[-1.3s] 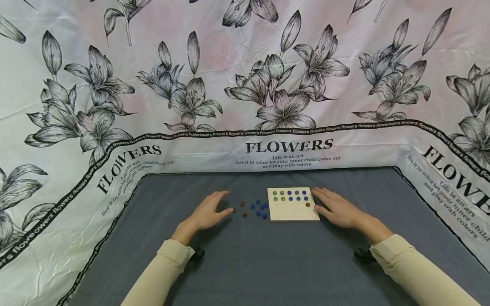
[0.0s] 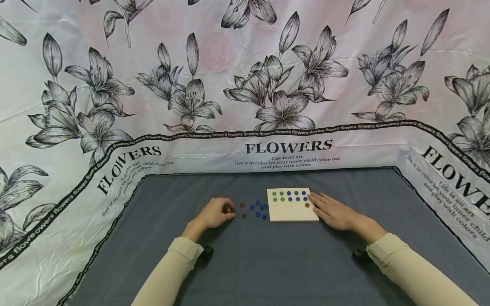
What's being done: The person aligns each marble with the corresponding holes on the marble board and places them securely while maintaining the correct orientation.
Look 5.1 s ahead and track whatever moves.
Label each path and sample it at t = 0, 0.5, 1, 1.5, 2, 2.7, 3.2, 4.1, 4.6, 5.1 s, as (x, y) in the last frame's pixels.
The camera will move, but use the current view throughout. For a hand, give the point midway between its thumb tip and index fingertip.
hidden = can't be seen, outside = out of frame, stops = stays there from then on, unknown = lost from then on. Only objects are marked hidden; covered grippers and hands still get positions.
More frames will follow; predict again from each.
red-brown marble: (233, 211) (233, 211) (238, 208) (244, 207) (253, 206) (271, 207) (286, 209) (307, 210) stops
left hand: (239, 212) (240, 212) (244, 209) (250, 208) (258, 207) (276, 208) (291, 210) (311, 210) (311, 212) (302, 209)

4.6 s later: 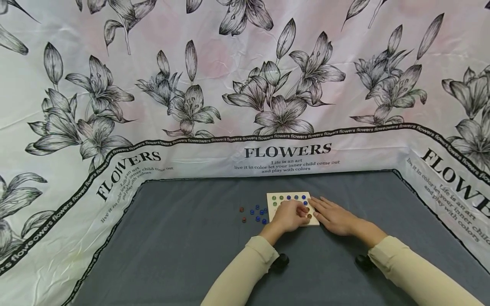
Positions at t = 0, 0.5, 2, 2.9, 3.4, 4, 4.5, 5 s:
red-brown marble: (242, 209) (242, 209) hidden (242, 209) (242, 209) (242, 209) (245, 207) (255, 205)
left hand: (311, 216) (302, 213) (246, 204) (247, 209) (247, 210) (247, 210) (251, 208) (261, 207)

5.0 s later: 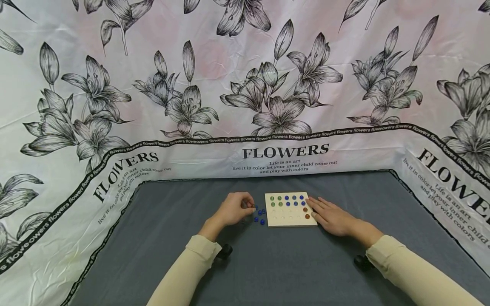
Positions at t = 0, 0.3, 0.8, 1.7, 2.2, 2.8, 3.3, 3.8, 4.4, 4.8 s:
red-brown marble: (253, 206) (260, 206) (272, 205) (292, 209) (296, 209) stops
left hand: (259, 207) (266, 207) (278, 205) (296, 209) (300, 209) (300, 209) (290, 207) (272, 204) (254, 208) (249, 215)

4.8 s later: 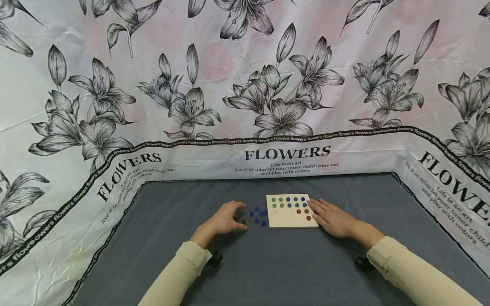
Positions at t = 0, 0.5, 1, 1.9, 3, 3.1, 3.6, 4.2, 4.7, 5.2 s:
red-brown marble: (243, 221) (243, 221) (243, 222) (251, 213) (269, 208) (270, 208) (280, 209) (292, 214) (298, 217) (299, 217)
left hand: (250, 217) (249, 221) (249, 223) (256, 215) (275, 208) (276, 208) (285, 210) (297, 215) (302, 217) (303, 216)

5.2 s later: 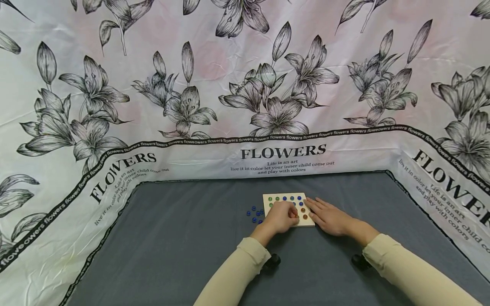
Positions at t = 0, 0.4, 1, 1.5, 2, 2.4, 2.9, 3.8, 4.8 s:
left hand: (300, 217) (300, 216) (299, 216) (284, 213) (260, 211) (254, 209) (253, 211) (255, 212) (256, 207)

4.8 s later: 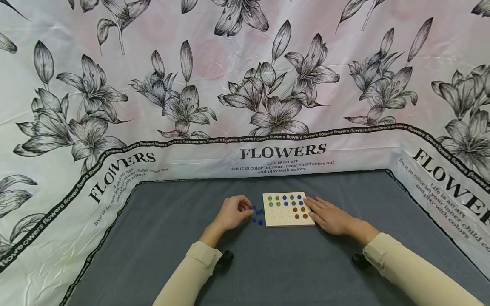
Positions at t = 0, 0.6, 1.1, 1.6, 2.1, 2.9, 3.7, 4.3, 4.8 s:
blue marble: (251, 208) (265, 207) (277, 209) (284, 212) (286, 210) stops
left hand: (256, 208) (271, 207) (282, 210) (288, 212) (289, 210) (287, 207) (266, 201) (255, 209) (257, 217)

